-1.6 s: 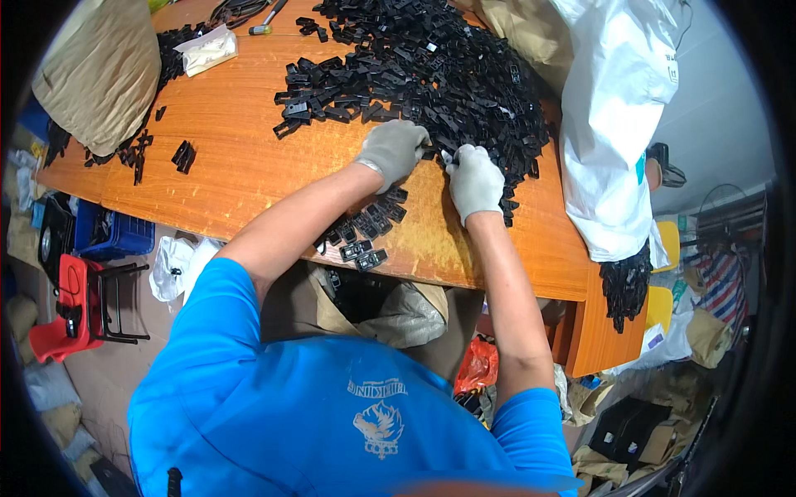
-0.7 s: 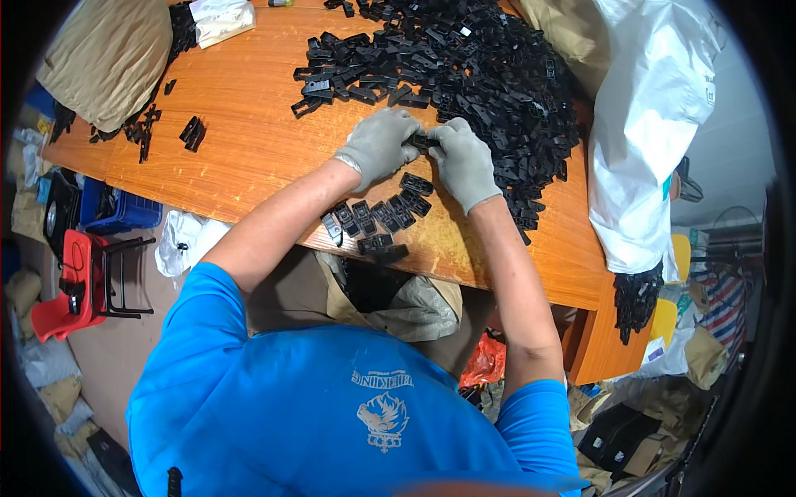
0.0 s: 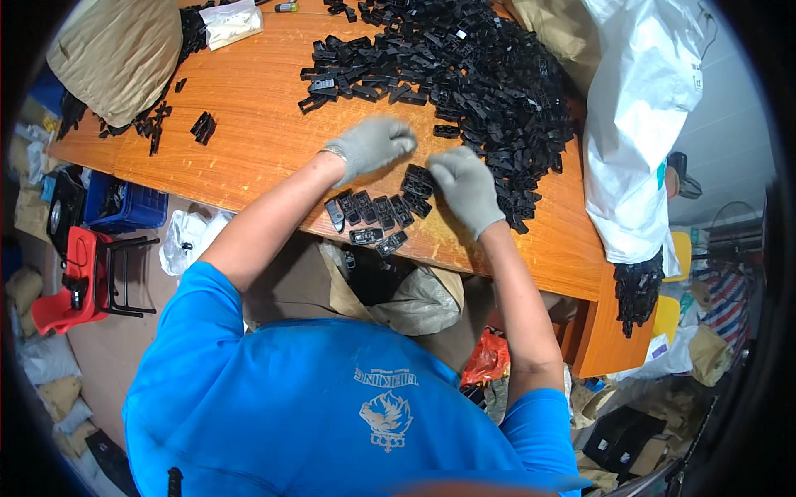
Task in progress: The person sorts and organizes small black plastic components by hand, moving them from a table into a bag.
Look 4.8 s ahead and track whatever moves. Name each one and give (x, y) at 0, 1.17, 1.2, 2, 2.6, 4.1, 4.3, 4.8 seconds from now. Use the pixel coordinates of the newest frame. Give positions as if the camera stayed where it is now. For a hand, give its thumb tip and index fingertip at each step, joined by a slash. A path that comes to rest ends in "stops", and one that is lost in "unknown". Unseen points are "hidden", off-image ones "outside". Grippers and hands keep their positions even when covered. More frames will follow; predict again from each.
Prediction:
black plastic buckle: (400, 211) (400, 211) (400, 211) (400, 211) (400, 211) (400, 211) (400, 211) (395, 227)
black plastic buckle: (417, 204) (417, 204) (417, 204) (417, 204) (417, 204) (417, 204) (417, 204) (420, 228)
black plastic buckle: (417, 189) (417, 189) (417, 189) (417, 189) (417, 189) (417, 189) (417, 189) (412, 211)
black plastic buckle: (420, 175) (420, 175) (420, 175) (420, 175) (420, 175) (420, 175) (420, 175) (413, 199)
black plastic buckle: hidden (423, 142) (423, 142) (417, 155) (419, 173) (419, 173) (419, 173) (414, 186)
black plastic buckle: hidden hidden hidden hidden hidden (419, 137) (418, 140) (418, 173)
left hand: (409, 154)/(409, 150) (413, 134)/(422, 128) (411, 134)/(420, 127) (414, 145)/(411, 144) (414, 128)/(410, 118) (410, 147)/(416, 133) (412, 149)/(415, 136) (414, 158)/(411, 155)
right hand: (434, 168)/(431, 161) (443, 157)/(449, 146) (440, 155)/(446, 144) (424, 161)/(424, 151) (477, 151)/(478, 148) (427, 147)/(431, 134) (425, 153)/(427, 142) (432, 158)/(434, 161)

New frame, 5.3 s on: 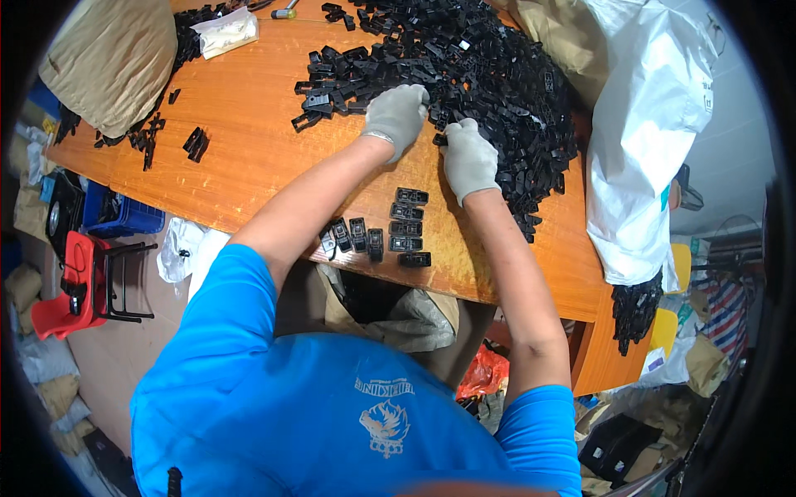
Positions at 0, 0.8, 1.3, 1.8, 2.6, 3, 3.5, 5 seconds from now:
black plastic buckle: hidden (418, 155) (409, 159) (417, 185) stops
black plastic buckle: hidden hidden hidden hidden (413, 140) (400, 145) (416, 161) (413, 160)
left hand: (424, 106)/(421, 99) (406, 163)/(411, 143) (404, 160)/(401, 155) (399, 135)/(398, 127) (399, 131)/(405, 112) (394, 149)/(390, 138) (405, 166)/(405, 157) (407, 155)/(402, 152)
right hand: (452, 141)/(453, 141) (426, 162)/(428, 150) (412, 171)/(411, 160) (463, 181)/(462, 173) (448, 183)/(466, 170) (443, 178)/(458, 167) (435, 173)/(448, 162) (420, 167)/(417, 156)

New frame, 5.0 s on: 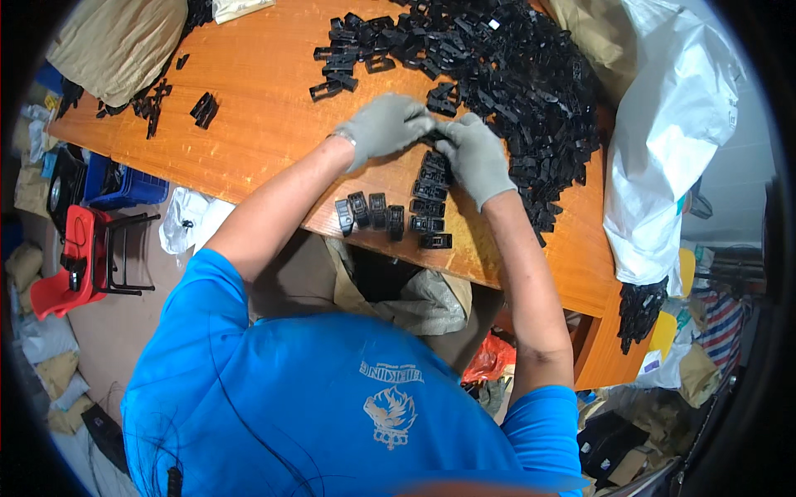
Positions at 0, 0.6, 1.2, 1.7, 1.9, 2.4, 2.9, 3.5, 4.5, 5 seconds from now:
black plastic buckle: (343, 216) (351, 241) hidden hidden hidden hidden hidden hidden hidden hidden
black plastic buckle: (359, 209) (367, 234) hidden hidden hidden hidden hidden hidden hidden hidden
black plastic buckle: (435, 240) (428, 275) hidden hidden hidden hidden hidden hidden hidden hidden
black plastic buckle: (428, 225) (420, 255) hidden hidden hidden hidden hidden hidden hidden hidden
black plastic buckle: (428, 207) (421, 238) hidden hidden hidden hidden hidden hidden hidden hidden
black plastic buckle: (430, 191) (423, 220) hidden hidden hidden hidden hidden hidden hidden hidden
black plastic buckle: (434, 176) (424, 203) hidden hidden hidden hidden hidden hidden hidden hidden
black plastic buckle: (437, 162) (424, 187) hidden hidden hidden hidden hidden hidden hidden hidden
black plastic buckle: (435, 135) (423, 173) hidden hidden hidden hidden hidden hidden hidden hidden
black plastic buckle: hidden hidden hidden hidden hidden hidden hidden (438, 164) (432, 192) (429, 191)
left hand: (430, 130)/(424, 127) (410, 171)/(419, 157) (396, 257)/(402, 245) (396, 262)/(404, 254) (395, 265)/(403, 255) (397, 259)/(406, 252) (440, 113)/(449, 83) (432, 175)/(445, 152) (426, 186)/(430, 174) (414, 199)/(415, 175)
right hand: (442, 143)/(440, 132) (432, 174)/(432, 163) (414, 272)/(414, 259) (513, 261)/(551, 245) (500, 231)/(556, 208) (496, 172)/(546, 154) (489, 160)/(533, 140) (478, 133)/(518, 111) (489, 185)/(494, 173) (488, 187)/(490, 175)

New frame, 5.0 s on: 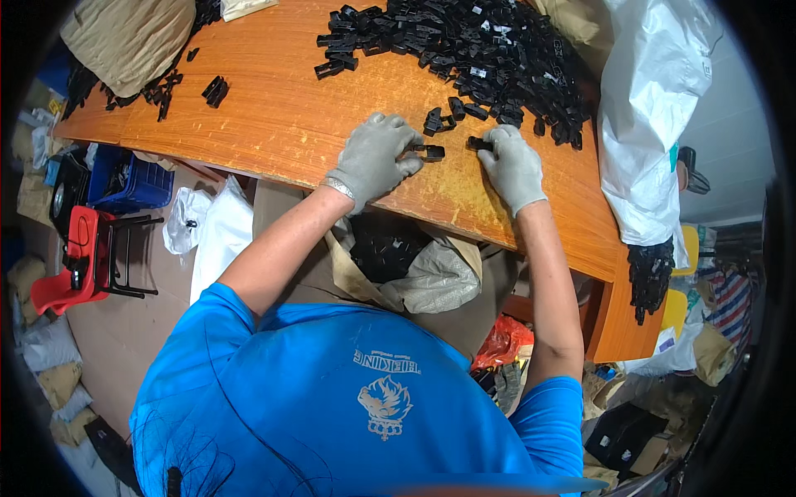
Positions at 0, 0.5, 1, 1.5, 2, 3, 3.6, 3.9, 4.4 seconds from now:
black plastic buckle: (429, 153) (425, 151) (426, 159) (410, 205) stops
black plastic buckle: hidden hidden hidden (434, 123) (428, 113) (448, 156) (442, 159) stops
left hand: (416, 163)/(415, 140) (416, 162)/(415, 143) (423, 152)/(411, 149) (434, 138)/(435, 107) (429, 122)/(428, 105) (435, 156)/(438, 144) (431, 166)/(438, 147) (429, 164)/(433, 142) (429, 168)/(431, 148)
right hand: (485, 151)/(486, 140) (437, 161)/(438, 148) (431, 165)/(434, 154) (478, 126)/(479, 117) (475, 127)/(483, 109) (481, 144)/(476, 150) (482, 135)/(491, 143) (494, 146)/(488, 135) (450, 166)/(453, 150)

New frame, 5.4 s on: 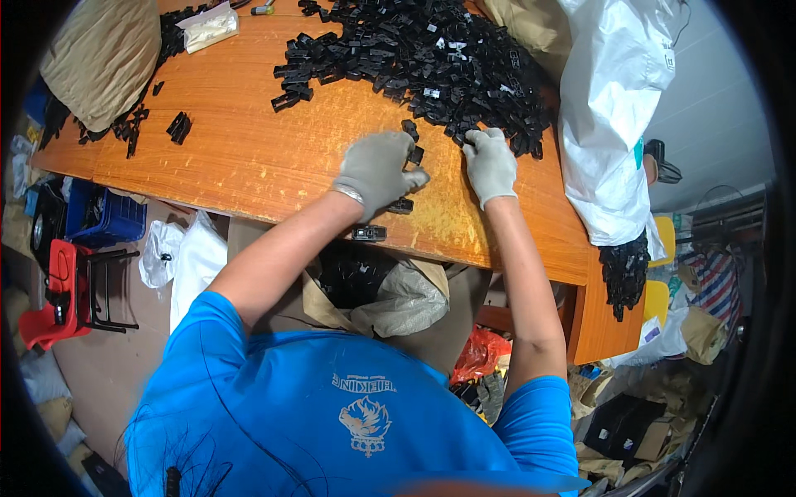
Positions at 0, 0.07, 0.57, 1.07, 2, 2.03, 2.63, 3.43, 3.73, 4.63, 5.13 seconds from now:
black plastic buckle: (415, 155) (421, 155) (421, 166) (418, 168) (417, 165) (420, 164) (405, 173) stops
left hand: (417, 170)/(404, 157) (418, 169)/(405, 154) (408, 173)/(403, 158) (423, 179)/(423, 159) (409, 171)/(405, 160) (410, 171)/(405, 163) (405, 162)/(404, 160) (429, 137)/(429, 124) (396, 99)/(398, 79) (401, 95)/(406, 75) (350, 73)/(339, 44)
right hand: (466, 147)/(469, 139) (464, 145)/(469, 135) (442, 166)/(454, 154) (429, 163)/(429, 169) (426, 175)/(424, 162) (425, 175)/(424, 163) (467, 150)/(467, 141) (457, 149)/(465, 140) (456, 148)/(467, 141) (444, 151)/(455, 144) (447, 153)/(458, 145)

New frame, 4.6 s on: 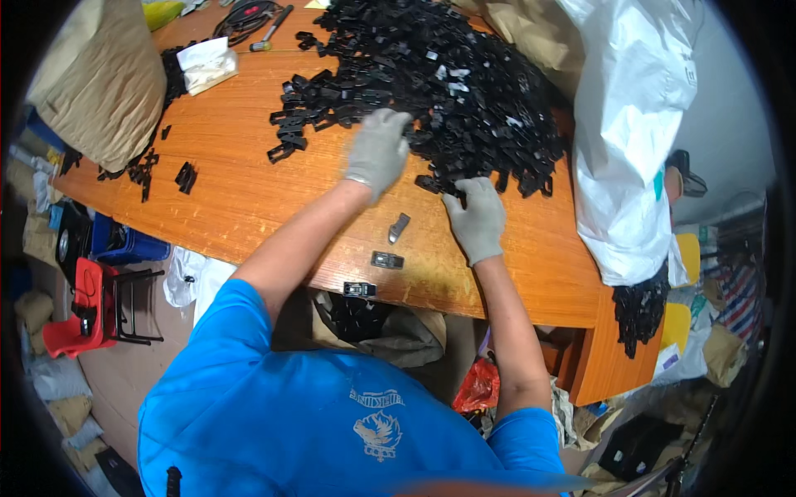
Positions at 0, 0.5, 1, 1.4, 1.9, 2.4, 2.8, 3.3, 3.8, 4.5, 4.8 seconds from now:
black plastic buckle: hidden hidden hidden (378, 194) (383, 191) (402, 236) (399, 232) (400, 234) (403, 243) (393, 266) (393, 266)
black plastic lever piece: (455, 193) (459, 194) (459, 192) (460, 190) (455, 197) (435, 225) (426, 228) hidden hidden hidden hidden
left hand: (402, 138)/(406, 117) (349, 117)/(336, 86) (398, 173)/(403, 149) (399, 276)/(406, 265) (387, 194)/(373, 183) (395, 237)/(392, 230) (394, 242)/(389, 231) (393, 237)/(390, 221) (399, 235)/(392, 227) (371, 217)/(373, 208) (340, 180)/(345, 169)
right hand: (448, 197)/(459, 189) (452, 199)/(462, 190) (452, 195)/(464, 188) (453, 194)/(466, 188) (450, 199)/(461, 192) (432, 237)/(444, 231) (422, 239)/(433, 229) (412, 239)/(421, 231) (404, 252)/(419, 241) (418, 235)/(424, 230) (436, 181)/(437, 181)

